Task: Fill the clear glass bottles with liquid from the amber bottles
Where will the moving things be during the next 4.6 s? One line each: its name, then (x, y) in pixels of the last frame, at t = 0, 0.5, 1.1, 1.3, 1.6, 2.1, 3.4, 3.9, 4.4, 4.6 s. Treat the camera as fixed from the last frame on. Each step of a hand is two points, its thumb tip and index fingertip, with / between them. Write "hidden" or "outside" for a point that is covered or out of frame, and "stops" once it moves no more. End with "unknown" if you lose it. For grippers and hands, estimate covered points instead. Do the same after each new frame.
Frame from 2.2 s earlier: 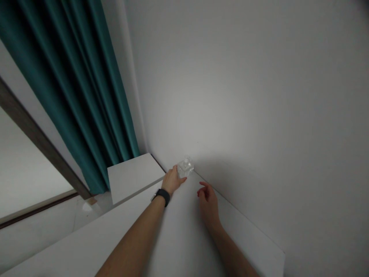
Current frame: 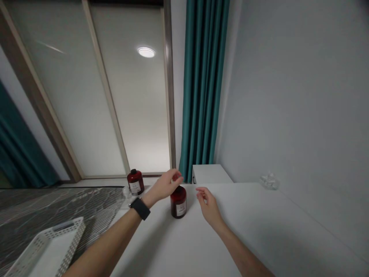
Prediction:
amber bottle with white label: (179, 202) (181, 203) (176, 187) (173, 186) (168, 184) stops
amber bottle with white label: (135, 183) (135, 183) (135, 183) (135, 183) (135, 183) (135, 183) (136, 184) (152, 202) (181, 222) (182, 221)
clear square glass bottle: (128, 200) (128, 200) (128, 200) (128, 200) (128, 200) (128, 200) (126, 203) (134, 211) (165, 218) (165, 217)
small black screw cap: (133, 172) (133, 172) (133, 172) (133, 172) (133, 172) (133, 172) (134, 174) (151, 189) (181, 207) (182, 207)
white pump top with tube: (126, 191) (126, 191) (126, 191) (126, 191) (126, 191) (126, 191) (124, 196) (134, 201) (166, 208) (167, 207)
left hand: (182, 178)/(182, 178) (172, 206)/(175, 201) (160, 217)/(166, 216) (161, 219)/(166, 219) (163, 220)/(165, 221) (151, 211)/(154, 212) (124, 209)/(120, 198) (134, 215)/(133, 202) (166, 229)/(165, 211) (166, 229)/(166, 210)
right hand: (199, 193)/(196, 190) (182, 213)/(187, 193) (173, 196)/(179, 181) (170, 195)/(176, 180) (167, 193)/(173, 178) (172, 194)/(173, 185) (133, 183)/(135, 173) (151, 199)/(153, 187) (182, 221)/(182, 205) (182, 222)/(183, 205)

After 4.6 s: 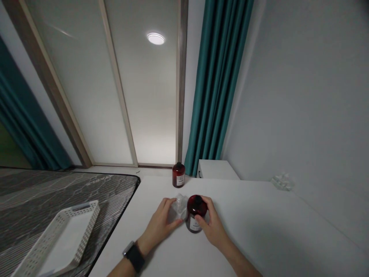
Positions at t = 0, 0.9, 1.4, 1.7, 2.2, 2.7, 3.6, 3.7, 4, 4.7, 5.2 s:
amber bottle with white label: (195, 214) (193, 225) (194, 229) (194, 229) (195, 229) (195, 227) stops
clear square glass bottle: (179, 209) (183, 202) stops
small black screw cap: (197, 200) (194, 211) (196, 213) (196, 213) (196, 212) (196, 212) (196, 211) (196, 210) (197, 210) (197, 210) (202, 203)
left hand: (179, 219)/(178, 202) (177, 211)/(183, 203) (197, 214)/(201, 211) (197, 214)/(196, 213) (190, 224)/(193, 214) (191, 223)/(190, 215) (191, 221)/(193, 213) stops
right hand: (196, 215)/(197, 199) (193, 234)/(193, 205) (192, 236)/(192, 206) (191, 237)/(193, 207) (202, 212)/(199, 202) (199, 213)/(198, 198) (200, 214)/(202, 195) (200, 214)/(202, 195) (199, 214)/(199, 199) (197, 215)/(196, 204) (204, 207)/(208, 199)

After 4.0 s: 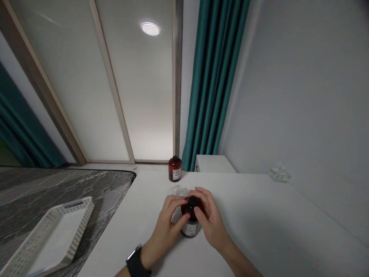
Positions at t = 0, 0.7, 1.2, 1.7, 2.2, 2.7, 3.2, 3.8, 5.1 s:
amber bottle with white label: (191, 218) (192, 217) (191, 217) (192, 217) (192, 217) (191, 216) (191, 217) (191, 216) (195, 188)
clear square glass bottle: (179, 193) (179, 193) (179, 193) (179, 193) (179, 193) (179, 193) (179, 193) (177, 196) (179, 209)
small black screw cap: (193, 202) (193, 201) (198, 195) (213, 194) (213, 196) stops
white pump top with tube: (177, 189) (177, 189) (177, 189) (177, 189) (177, 189) (177, 189) (177, 189) (177, 190) (179, 202)
left hand: (187, 212)/(190, 204) (187, 213)/(189, 205) (186, 213)/(189, 206) (185, 212)/(188, 205) (185, 211)/(189, 205) (186, 212)/(189, 205) (185, 211)/(188, 205) (177, 202)/(174, 187) (177, 217)/(178, 197)
right hand: (195, 205)/(195, 190) (193, 206)/(192, 195) (200, 198)/(204, 191) (213, 197)/(211, 195) (213, 198)/(208, 189) (205, 208)/(200, 192) (215, 211)/(211, 191) (190, 225)/(194, 190) (199, 205)/(193, 197)

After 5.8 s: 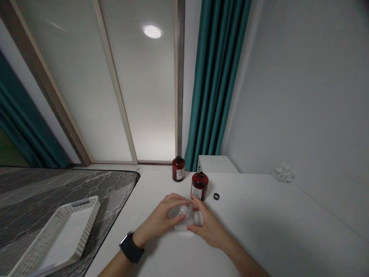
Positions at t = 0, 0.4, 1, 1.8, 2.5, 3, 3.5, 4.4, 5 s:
clear square glass bottle: (186, 218) (186, 218) (188, 218) (192, 222) stops
white pump top with tube: (184, 209) (185, 209) (191, 210) (196, 212) (196, 212) (197, 212) (197, 212) (202, 204) (209, 197)
left hand: (186, 216)/(191, 203) (189, 216)/(190, 206) (188, 228)/(187, 207) (188, 231)/(187, 211) stops
right hand: (189, 228)/(190, 195) (187, 230)/(190, 195) (194, 221)/(194, 194) (195, 219)/(197, 191) (195, 219)/(192, 194) (194, 221)/(194, 193) (199, 220)/(197, 189) (202, 207)/(199, 193) (210, 193)/(209, 188)

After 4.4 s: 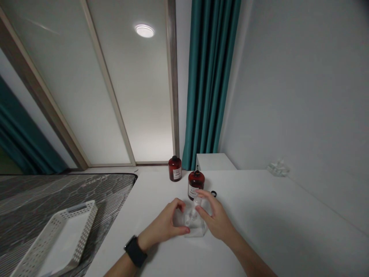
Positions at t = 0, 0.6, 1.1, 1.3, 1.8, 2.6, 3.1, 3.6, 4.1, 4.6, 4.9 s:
clear square glass bottle: (192, 221) (192, 220) (192, 220) (192, 220) (193, 220) (192, 219) (193, 220) (194, 220) (194, 220) (188, 213) (181, 208)
white pump top with tube: (198, 202) (205, 195) (204, 195) (205, 194) (227, 184) (208, 196) (223, 184) (224, 190) stops
left hand: (187, 230)/(185, 212) (187, 230)/(185, 212) (188, 229)/(185, 211) (188, 229)/(185, 211) (185, 228)/(185, 210) (187, 229)/(185, 212) (185, 228)/(185, 211) (185, 228)/(185, 211) (185, 227)/(185, 211) (181, 221)/(182, 204) (175, 214)/(176, 199)
right hand: (198, 205)/(195, 192) (205, 191)/(205, 187) (204, 193)/(204, 188) (204, 193)/(203, 188) (230, 180)/(228, 178) (208, 195)/(205, 188) (225, 183)/(226, 183) (222, 191)/(221, 188) (221, 192)/(220, 181) (209, 194)/(208, 185) (203, 188)/(207, 177)

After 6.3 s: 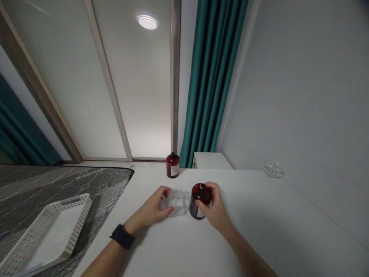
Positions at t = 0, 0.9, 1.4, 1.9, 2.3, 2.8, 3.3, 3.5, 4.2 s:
left hand: (171, 207)/(172, 193) (173, 210)/(172, 194) (174, 212)/(173, 195) (173, 212)/(172, 196) (173, 214)/(172, 195) (174, 216)/(172, 197) (174, 220)/(173, 197) stops
right hand: (199, 200)/(205, 187) (196, 204)/(204, 186) (195, 204)/(205, 185) (195, 208)/(201, 186) (194, 208)/(199, 186) (192, 208)/(194, 186) (188, 216)/(191, 185) (190, 212)/(191, 185) (198, 222)/(194, 192)

